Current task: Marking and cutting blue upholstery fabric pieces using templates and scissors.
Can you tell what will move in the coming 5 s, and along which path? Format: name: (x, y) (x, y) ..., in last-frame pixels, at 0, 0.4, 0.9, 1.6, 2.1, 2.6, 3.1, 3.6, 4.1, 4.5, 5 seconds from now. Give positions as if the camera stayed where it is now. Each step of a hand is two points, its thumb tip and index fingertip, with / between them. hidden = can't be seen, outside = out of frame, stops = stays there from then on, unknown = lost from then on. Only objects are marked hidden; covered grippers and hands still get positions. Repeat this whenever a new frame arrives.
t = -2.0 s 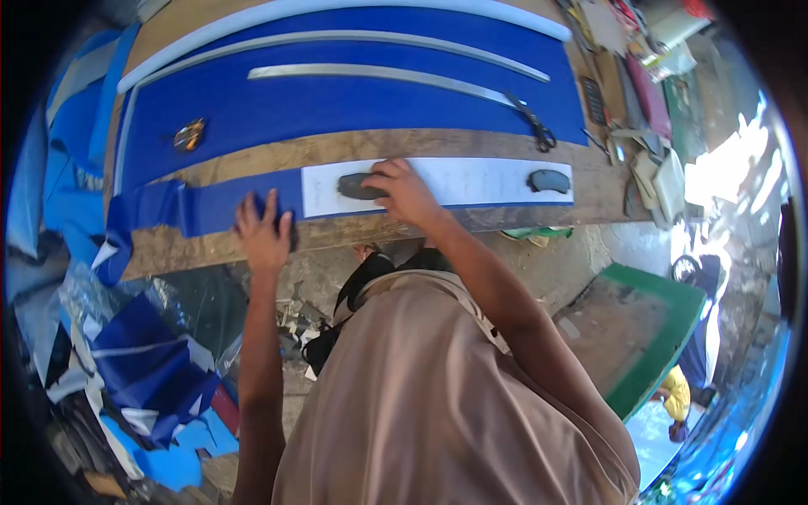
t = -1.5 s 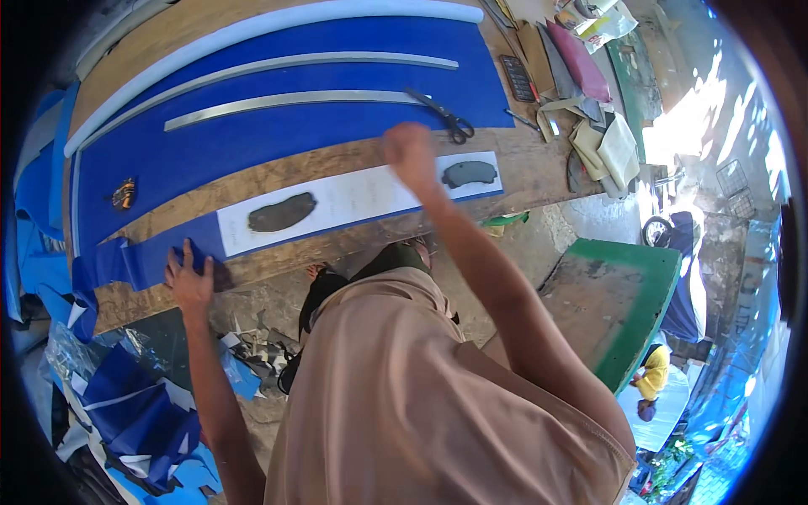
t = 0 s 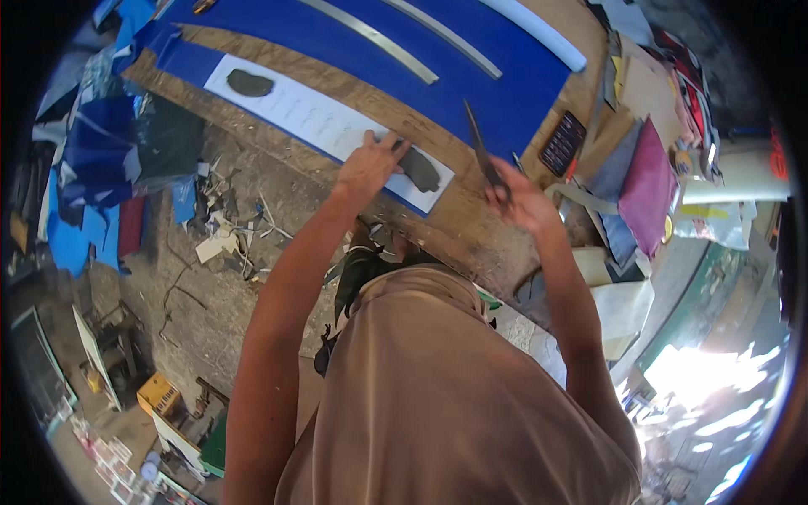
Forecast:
black-handled scissors: (485, 158) (505, 246) (479, 243) (467, 241) (456, 234) (440, 224) (417, 209) (386, 189) (359, 173) (342, 164) (313, 146)
thin blue fabric trimming: hidden hidden hidden hidden (417, 207) (407, 201) (395, 196) (388, 196) (394, 203) (390, 197) (382, 190)
left hand: (396, 171)/(406, 141) (398, 217)/(394, 207) (421, 217)/(424, 222) (422, 217)/(425, 224) (425, 221)/(429, 226) (429, 225)/(434, 232) (431, 229)/(437, 234) (435, 234)/(441, 229) (437, 234)/(440, 239) (441, 238)/(442, 242) (443, 241)/(442, 244)
right hand: (504, 192)/(486, 161) (527, 270)/(510, 241) (501, 262)/(478, 239) (488, 261)/(464, 236) (480, 255)/(452, 228) (464, 246)/(437, 220) (441, 229)/(416, 204) (414, 212)/(391, 186) (391, 195)/(368, 173) (374, 186)/(356, 166) (349, 171)/(325, 149)

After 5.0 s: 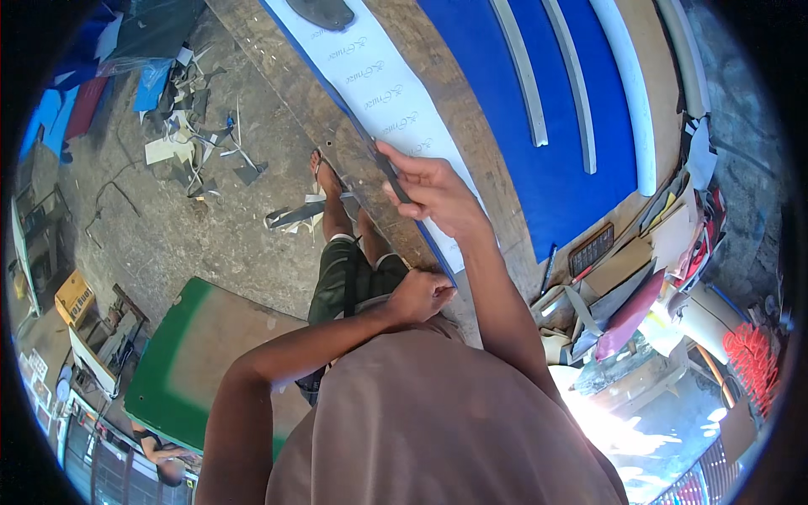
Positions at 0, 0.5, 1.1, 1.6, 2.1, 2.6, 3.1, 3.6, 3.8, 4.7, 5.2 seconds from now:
black-handled scissors: (379, 158) (358, 127) (343, 103) (327, 76) (311, 55) (296, 39) (340, 83) (472, 271) (496, 286) hidden hidden
thin blue fabric trimming: (434, 249) (425, 234) (416, 217) (408, 203) (409, 200) (395, 179) (382, 166) (232, 15) stops
left hand: (450, 291)/(447, 291) (454, 295)/(450, 293) (455, 299)/(453, 295) (458, 303)/(452, 301) (459, 310)/(461, 306) (466, 296)/(470, 295) (422, 293)/(422, 291) (87, 154)/(69, 159) (275, 148)/(267, 126) (445, 259)/(441, 254) (447, 259)/(445, 252)
right hand: (402, 200)/(378, 149) (377, 165)/(357, 116) (363, 137)/(342, 94) (347, 113)/(329, 73) (334, 91)/(313, 54) (318, 73)/(300, 36) (365, 116)/(346, 81) (470, 301)/(474, 252) (480, 318)/(499, 283) (499, 252)/(503, 244) (491, 221)/(490, 219)

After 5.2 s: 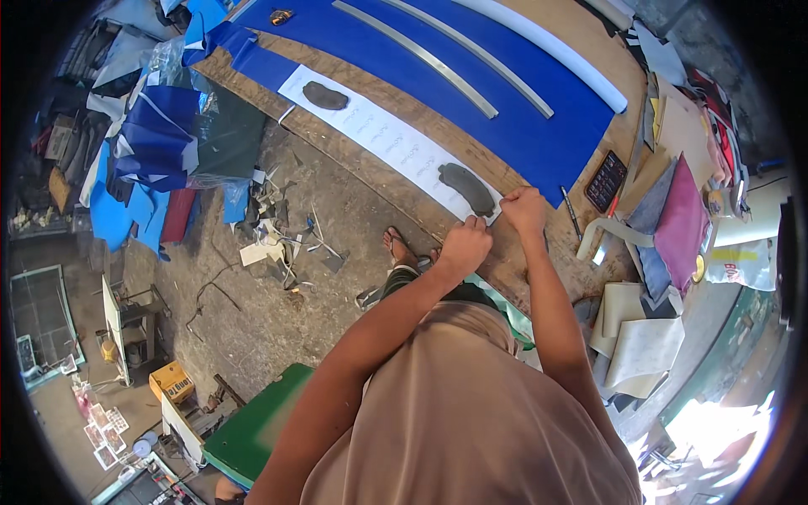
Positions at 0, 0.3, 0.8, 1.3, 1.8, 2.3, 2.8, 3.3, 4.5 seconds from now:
black-handled scissors: hidden hidden (529, 274) (529, 274) (541, 240) (550, 264) (383, 169) (356, 151) (343, 137)
thin blue fabric trimming: (287, 114) (287, 114) (287, 114) (287, 114) (287, 114) (289, 110) (289, 108) (282, 97) (286, 113)
left hand: (480, 240)/(477, 236) (481, 241)/(478, 237) (484, 242)/(480, 238) (485, 245)/(481, 240) (374, 199)/(370, 195) (296, 122)/(291, 118) (298, 121)/(294, 120) (293, 113)/(291, 113) (316, 122)/(320, 127)
right hand: (507, 201)/(507, 201) (503, 200)/(509, 203) (504, 201)/(512, 204) (503, 203)/(512, 204) (531, 268)/(540, 257) (545, 294)/(556, 271) (396, 185)/(394, 174) (366, 167)/(364, 155) (353, 147)/(349, 139)

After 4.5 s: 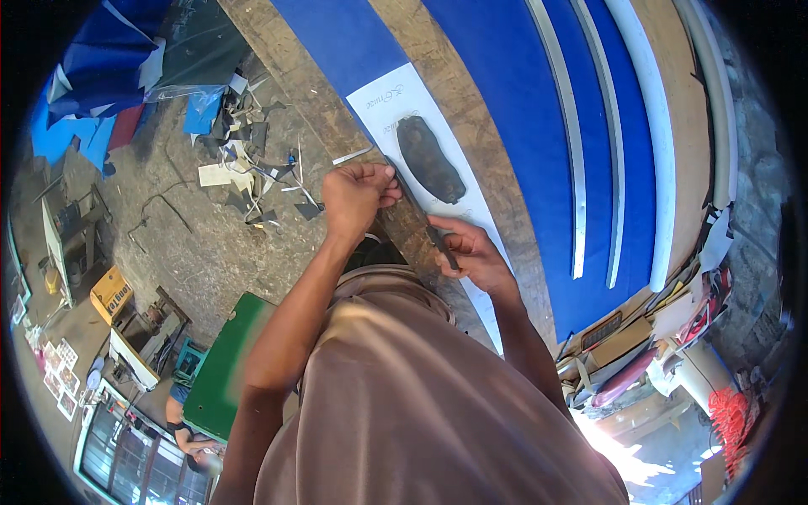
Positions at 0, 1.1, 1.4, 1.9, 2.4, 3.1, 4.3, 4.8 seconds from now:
black-handled scissors: (427, 225) (421, 217) (420, 211) (417, 205) (410, 194) (395, 175) (288, 125) (306, 156)
thin blue fabric trimming: (353, 155) (354, 155) (355, 155) (369, 147) (369, 146) (364, 140) (332, 131) (332, 131)
left hand: (389, 167)/(392, 176) (390, 180)/(381, 184) (386, 185)/(378, 185) (368, 159)/(362, 154) (372, 162)/(366, 159) (367, 168)/(361, 165) (317, 21)/(345, 4) (316, 19)/(344, 1)
right hand: (439, 260)/(428, 219) (431, 251)/(423, 210) (428, 244)/(418, 202) (425, 240)/(416, 198) (417, 229)/(410, 186) (406, 212)/(399, 168) (278, 172)/(292, 138) (266, 177)/(308, 158)

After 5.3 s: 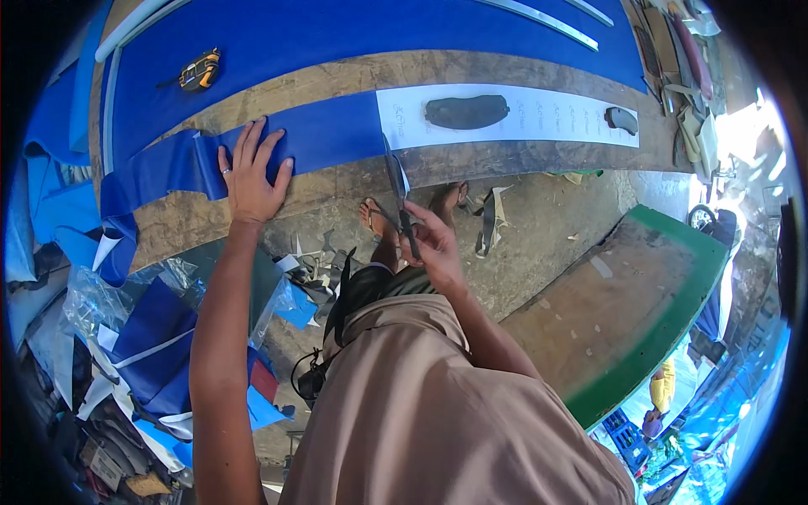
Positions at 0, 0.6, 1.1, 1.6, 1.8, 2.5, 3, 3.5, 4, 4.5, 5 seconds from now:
black-handled scissors: (401, 202) (398, 197) (394, 186) (389, 172) (389, 162) (581, 217) (632, 206) (630, 189) (631, 186) (633, 175) (633, 172)
dark brake pad weight: (621, 120) (621, 120) (621, 120) (621, 120) (621, 120) (621, 120) (626, 122) (609, 120) (585, 119) (571, 117) (571, 117)
long blue fabric strip: (212, 164) (212, 164) (212, 164) (212, 164) (212, 164) (204, 154) (223, 149) stops
right hand: (406, 240)/(405, 201) (405, 240)/(405, 197) (397, 227)/(400, 185) (393, 210)/(395, 170) (391, 204)/(393, 162) (560, 249)/(573, 220) (632, 232)/(622, 210) (634, 218)/(617, 197) (636, 213)/(620, 196) (632, 198)/(624, 177) (631, 200)/(626, 176)

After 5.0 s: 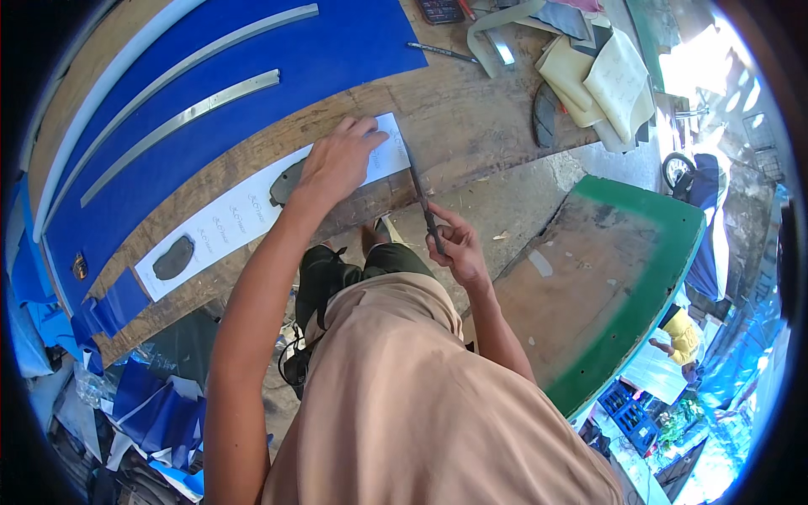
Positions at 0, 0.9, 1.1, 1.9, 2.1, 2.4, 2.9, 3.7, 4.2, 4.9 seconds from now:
black-handled scissors: (423, 202) (420, 196) (421, 194) (461, 159) (472, 116) (464, 104) (471, 114) stops
dark brake pad weight: (173, 258) (173, 258) (173, 258) (173, 258) (173, 258) (173, 258) (173, 258) (184, 249) (161, 180) (172, 147)
dark brake pad weight: (287, 184) (287, 184) (287, 184) (327, 167) (320, 168) (332, 133) (328, 110) stops
left hand: (357, 151)/(382, 136) (352, 147)/(378, 128) (351, 148)/(379, 127) (322, 181)/(322, 148) (309, 195)/(302, 156) (314, 161)/(313, 125) (279, 161)/(259, 135) (151, 282)/(139, 280) (148, 293)/(143, 283) (155, 286)/(150, 282)
right hand: (434, 240)/(430, 204) (429, 231)/(427, 194) (430, 230)/(427, 193) (459, 195)/(465, 166) (481, 161)/(481, 134) (473, 142)/(468, 122) (424, 148)/(430, 144) (212, 254)/(191, 240) (178, 188)/(162, 179) (252, 208)/(249, 195)

